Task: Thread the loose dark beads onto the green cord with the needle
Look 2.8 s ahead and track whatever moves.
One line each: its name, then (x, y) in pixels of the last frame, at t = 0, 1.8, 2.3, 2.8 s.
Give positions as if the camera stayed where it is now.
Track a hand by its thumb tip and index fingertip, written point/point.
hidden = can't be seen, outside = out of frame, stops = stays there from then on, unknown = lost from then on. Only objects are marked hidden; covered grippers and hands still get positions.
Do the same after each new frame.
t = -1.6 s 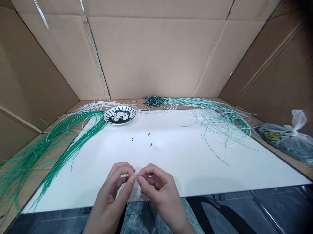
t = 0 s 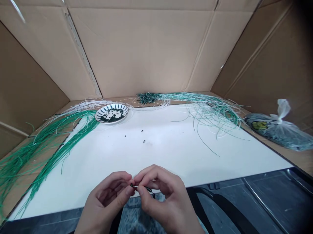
green beaded cord with needle tip: (146, 189) (146, 194) (143, 188) (159, 172)
small dark bead: (132, 185) hidden (139, 187) hidden
right hand: (139, 190)/(142, 191) (141, 197)/(141, 199) (139, 187)/(137, 193) (151, 171)/(150, 172)

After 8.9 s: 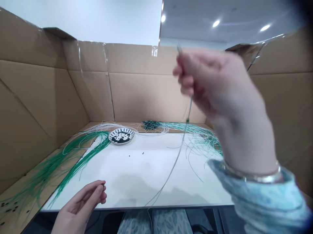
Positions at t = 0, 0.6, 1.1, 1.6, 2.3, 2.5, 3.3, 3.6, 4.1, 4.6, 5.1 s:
green beaded cord with needle tip: (188, 117) (152, 153) (137, 169) (143, 176) (143, 182) (143, 182) (145, 185) (146, 184) (144, 182) stops
pair of small dark beads: (104, 185) (116, 178) (126, 172) (130, 175) (130, 181) (130, 182) (133, 184) (135, 184) (132, 182) stops

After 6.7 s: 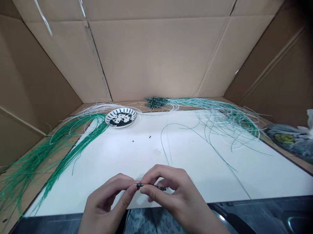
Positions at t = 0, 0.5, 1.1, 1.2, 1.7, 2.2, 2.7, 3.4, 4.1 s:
green beaded cord with needle tip: (156, 187) (170, 178) (187, 156) (190, 155) (167, 175) (153, 185) (147, 192) (149, 191) (143, 184)
pair of small dark beads: (150, 137) (150, 137) (150, 136) (152, 137) (146, 173) (128, 185) (119, 190) (122, 190) (129, 188)
right hand: (138, 187)/(138, 191) (156, 176)/(157, 177) (182, 153)/(181, 160) (183, 151)/(182, 158) (153, 173)/(153, 177) (140, 185)/(141, 190) (134, 191)/(135, 199) (135, 192)/(134, 199) (138, 182)/(145, 192)

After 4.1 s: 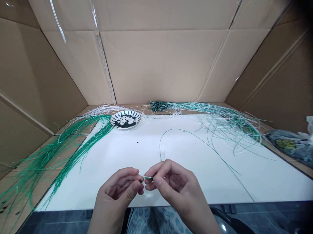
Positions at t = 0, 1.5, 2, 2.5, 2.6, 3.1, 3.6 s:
green beaded cord with needle tip: (153, 179) (167, 195) (169, 196) (166, 188) (166, 185) (177, 162) (175, 184)
small dark bead: (137, 142) (137, 142) (137, 142) (137, 142) (137, 142) (137, 142) (153, 177)
pair of small dark beads: (141, 181) (146, 196) (149, 192) (153, 189) (154, 185) hidden hidden
left hand: (148, 178)/(138, 172) (147, 190)/(140, 191) unknown
right hand: (148, 176)/(155, 186) (155, 201)/(158, 207) (157, 206)/(164, 210) (153, 189)/(155, 196) (155, 186)/(157, 193) (176, 161)/(177, 169) (162, 180)/(168, 186)

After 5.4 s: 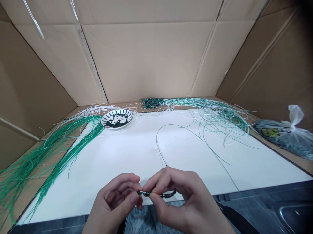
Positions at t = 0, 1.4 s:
green beaded cord with needle tip: (161, 195) (146, 181)
left hand: (147, 188)/(139, 181) (132, 177)/(131, 185)
right hand: (150, 200)/(158, 205) (138, 214)/(136, 167)

